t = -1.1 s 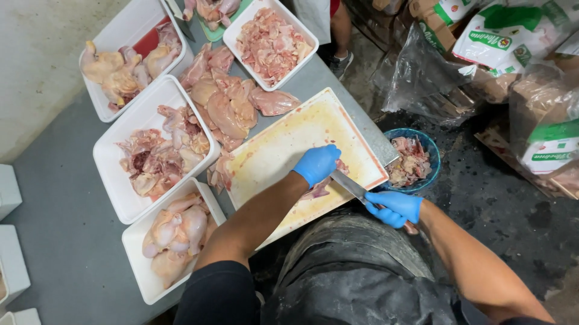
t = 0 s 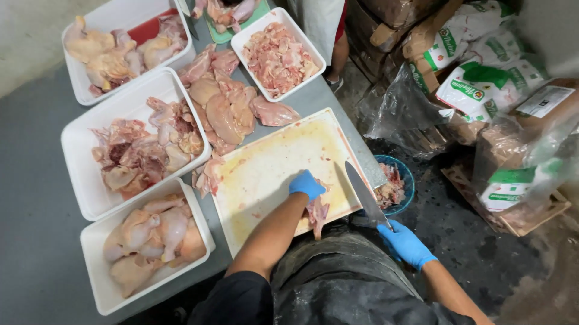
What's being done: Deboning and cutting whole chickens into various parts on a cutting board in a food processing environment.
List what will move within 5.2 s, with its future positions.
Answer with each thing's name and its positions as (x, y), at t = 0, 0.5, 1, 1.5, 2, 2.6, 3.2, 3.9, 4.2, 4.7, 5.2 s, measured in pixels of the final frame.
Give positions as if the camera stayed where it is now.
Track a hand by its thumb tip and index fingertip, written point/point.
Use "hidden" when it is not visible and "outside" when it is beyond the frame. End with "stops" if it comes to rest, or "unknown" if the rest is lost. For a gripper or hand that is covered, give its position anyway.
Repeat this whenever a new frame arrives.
long kitchen knife: (366, 197) (335, 185) (307, 173) (295, 175) (307, 172) (325, 186) (376, 200) (344, 199) (333, 195) (412, 214) (465, 269)
bony chicken carcass piece: (317, 212) (313, 171) (327, 172) (321, 170) (321, 169) (333, 172) (330, 168) (318, 175) (314, 176) (385, 164) hidden
small chicken scrap: hidden hidden hidden hidden hidden hidden hidden hidden hidden (332, 173) (320, 179)
left hand: (324, 187)/(310, 180) (309, 190)/(299, 168) (322, 183)/(313, 181) (321, 194)/(309, 183) (327, 191)/(315, 185) (191, 162)/(166, 160) (326, 170)/(326, 171) (326, 186)/(321, 187) (312, 179)/(312, 176) (389, 167)/(383, 161) (317, 187)/(319, 178)
right hand: (378, 224)/(380, 230) (346, 218)/(352, 213) (327, 192)/(337, 192) (317, 189)/(324, 189) (336, 191)/(344, 191) (348, 211)/(354, 207) (389, 232)/(394, 237) (360, 228)/(367, 228) (353, 222)/(359, 223) (411, 250)/(415, 254) (457, 291)/(466, 296)

